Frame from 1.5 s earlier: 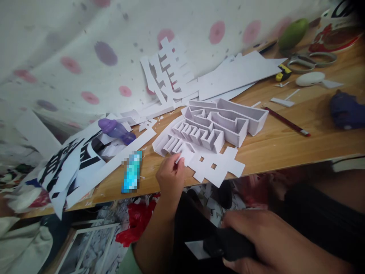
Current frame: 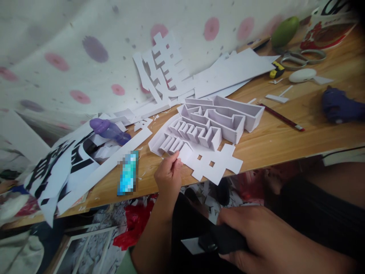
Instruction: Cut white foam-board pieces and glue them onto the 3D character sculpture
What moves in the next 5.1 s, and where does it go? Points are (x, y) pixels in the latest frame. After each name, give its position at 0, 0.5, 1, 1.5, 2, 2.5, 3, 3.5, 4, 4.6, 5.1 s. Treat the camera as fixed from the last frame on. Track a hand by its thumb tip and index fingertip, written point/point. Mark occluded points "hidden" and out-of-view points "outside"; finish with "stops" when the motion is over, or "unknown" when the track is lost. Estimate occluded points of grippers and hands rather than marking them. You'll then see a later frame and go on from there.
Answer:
small white foam-board rectangle: (183, 155) (184, 154) (183, 154) (183, 153) (184, 154) (180, 155) (210, 225) (196, 219) (185, 227) (198, 253) (192, 261)
black utility knife: (220, 241) (222, 243) (224, 246) (225, 243) (228, 239) (223, 228) (230, 213) (222, 215) (226, 232) (230, 223) (229, 236)
left hand: (178, 160)/(177, 152) (178, 160)/(178, 152) (178, 159)/(179, 152) (178, 159)/(178, 152) (178, 160)/(179, 152) (178, 166)/(173, 154) (194, 223)/(186, 209) (206, 233)/(201, 201) (197, 251)/(188, 206) outside/(195, 225) outside/(193, 235)
right hand: (233, 253)/(228, 248) (229, 257)/(224, 252) (230, 261)/(225, 252) (231, 262)/(228, 252) (231, 258)/(229, 253) (221, 244)/(224, 242) (210, 233)/(211, 224) (213, 224)/(217, 223) (227, 261)/(240, 236) (223, 248)/(241, 226) (224, 268)/(237, 234)

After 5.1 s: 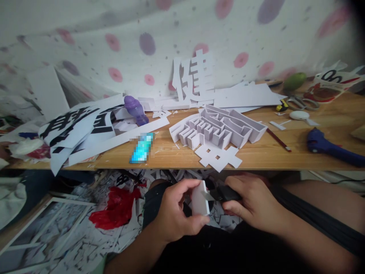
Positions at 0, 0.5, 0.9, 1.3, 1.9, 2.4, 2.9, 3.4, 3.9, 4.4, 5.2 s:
small white foam-board rectangle: (200, 199) (200, 206) (190, 171) (193, 147) (192, 145) (197, 144) (197, 142) (197, 142) (198, 142) (194, 144) (215, 167)
black utility knife: (226, 194) (228, 185) (249, 170) (261, 164) (261, 167) (262, 170) (259, 168) (257, 170) (254, 170) (257, 170) (246, 169)
left hand: (207, 219)/(203, 185) (208, 227)/(204, 191) (195, 183)/(189, 162) (197, 155)/(191, 141) (190, 147)/(190, 140) (195, 143)/(194, 141) (193, 143)/(194, 139) (193, 144)/(194, 139) (193, 144)/(195, 138) (191, 147)/(184, 139) (207, 164)/(204, 174)
right hand: (222, 205)/(230, 198) (222, 191)/(231, 192) (250, 167)/(241, 180) (267, 161)/(246, 172) unknown

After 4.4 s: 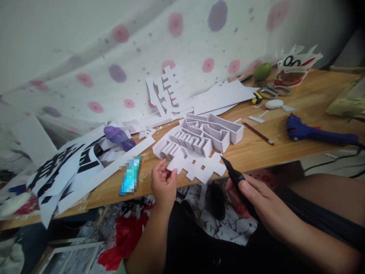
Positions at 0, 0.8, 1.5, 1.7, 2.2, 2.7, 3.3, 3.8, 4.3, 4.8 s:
small white foam-board rectangle: (177, 163) (196, 187) (180, 173) (177, 161) (182, 156) stops
black utility knife: (237, 183) (227, 184) (238, 176) (240, 174) (238, 171) (237, 173) (236, 174) (235, 174) stops
left hand: (174, 167)/(166, 160) (188, 187)/(188, 198) (176, 178)/(169, 166) (174, 167)/(169, 162) (178, 161)/(177, 156) (178, 161)/(179, 156) (178, 161)/(180, 156) stops
right hand: (235, 181)/(229, 194) (209, 186)/(210, 187) (215, 183)/(214, 176) (219, 178)/(219, 177) (219, 178)/(218, 180) (219, 179)/(218, 181) (217, 180)/(217, 182) (218, 180)/(217, 183) stops

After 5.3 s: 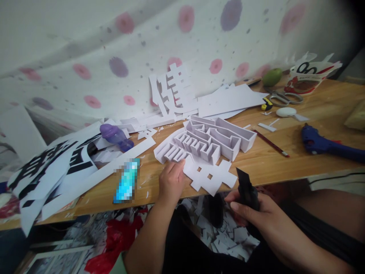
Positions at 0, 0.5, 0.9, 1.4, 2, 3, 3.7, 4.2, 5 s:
small white foam-board rectangle: (188, 164) (188, 164) (188, 164) (187, 162) (188, 163) (206, 196) (186, 164) stops
black utility knife: (248, 196) (250, 196) (248, 196) (247, 195) (247, 196) (235, 192) (247, 196) (254, 195) (251, 197)
left hand: (181, 167)/(186, 161) (182, 167)/(186, 161) (182, 167)/(185, 161) (182, 167)/(186, 160) (182, 167)/(185, 160) (203, 207)/(194, 207) (183, 171)/(182, 176) stops
right hand: (229, 200)/(227, 202) (232, 203)/(228, 203) (231, 204)/(228, 204) (230, 203)/(227, 203) (230, 204)/(227, 204) (215, 197)/(217, 197) (228, 199)/(224, 199) (236, 199)/(232, 201) (234, 201)/(230, 202)

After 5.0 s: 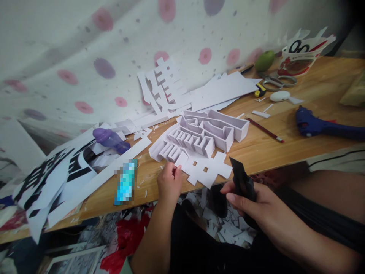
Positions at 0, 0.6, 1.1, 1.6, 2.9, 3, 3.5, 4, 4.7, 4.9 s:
small white foam-board rectangle: (181, 160) (183, 158) (183, 159) (183, 158) (182, 157) (183, 158) (183, 158) (200, 193) (208, 215) (206, 222)
black utility knife: (243, 187) (242, 189) (242, 189) (241, 188) (239, 188) (238, 188) (237, 188) (243, 183) (225, 206) (223, 216)
left hand: (178, 167)/(176, 172) (179, 166)/(177, 155) (179, 166)/(179, 155) (178, 166)/(179, 155) (178, 165)/(178, 154) (178, 165)/(178, 154) (179, 167)/(179, 154) (191, 195)/(192, 192) (208, 220)/(203, 191) (214, 246)/(204, 197)
right hand: (226, 193)/(224, 194) (225, 195)/(223, 196) (226, 197)/(224, 197) (225, 194)/(223, 195) (223, 196)/(222, 196) (223, 196)/(222, 196) (222, 196)/(220, 196) (224, 192)/(219, 183) (206, 222)/(213, 215) (206, 234)/(206, 221)

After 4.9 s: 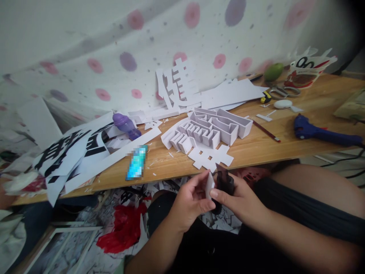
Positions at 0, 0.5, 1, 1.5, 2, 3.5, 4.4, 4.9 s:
small white foam-board rectangle: (210, 186) (201, 185) (200, 192) (208, 206) (203, 199) (214, 217) (206, 204) (205, 197)
black utility knife: (224, 181) (225, 192) (224, 196) (227, 185) (227, 207) (229, 188) (228, 183) (225, 189)
left hand: (215, 201)/(208, 172) (209, 203)/(198, 171) (208, 213)/(198, 179) (215, 228)/(206, 187) (211, 223)/(202, 187) (222, 244)/(209, 196) (191, 197)/(201, 203) (215, 219)/(200, 180)
right hand: (210, 190)/(210, 186) (222, 198)/(226, 195) (222, 205)/(229, 196) (222, 195)/(229, 190) (227, 223)/(231, 207) (226, 199)/(232, 191) (215, 196)/(219, 195) (225, 197)/(222, 191)

